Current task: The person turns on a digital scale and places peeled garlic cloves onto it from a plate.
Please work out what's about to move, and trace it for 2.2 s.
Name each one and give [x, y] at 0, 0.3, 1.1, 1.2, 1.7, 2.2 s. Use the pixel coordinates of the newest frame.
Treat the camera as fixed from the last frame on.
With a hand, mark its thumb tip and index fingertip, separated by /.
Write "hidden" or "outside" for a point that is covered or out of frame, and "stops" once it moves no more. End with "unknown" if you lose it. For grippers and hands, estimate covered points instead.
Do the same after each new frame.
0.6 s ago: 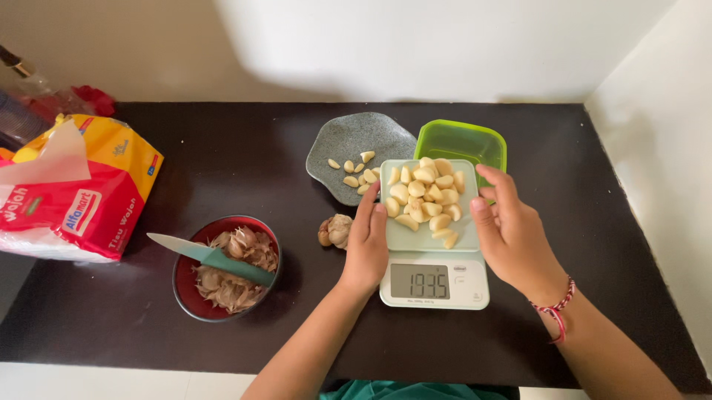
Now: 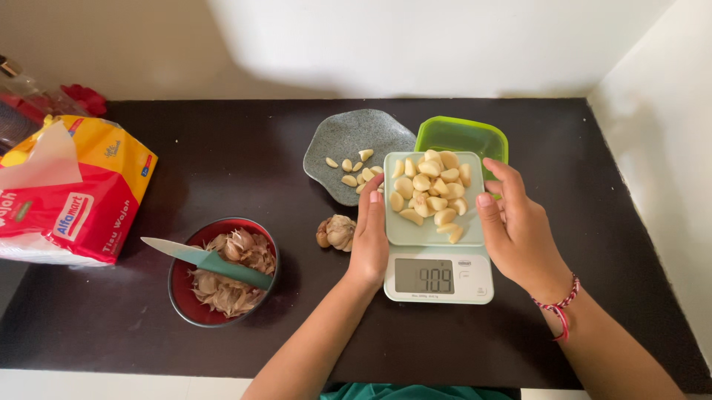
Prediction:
white and mint digital kitchen scale: [436, 229] [435, 229] [437, 230] [437, 230] [444, 198] [460, 178]
pile of peeled garlic cloves: [432, 190] [431, 192] [431, 192] [431, 192] [436, 161] [478, 146]
left hand: [370, 196]/[379, 174] [373, 198]/[381, 176] [371, 196]/[380, 175] [371, 194]/[381, 174] [393, 169]/[386, 149] [423, 132]/[411, 124]
right hand: [490, 198]/[489, 166] [482, 196]/[484, 165] [483, 198]/[483, 168] [488, 198]/[486, 168] [501, 181]/[498, 156] [514, 171]/[503, 159]

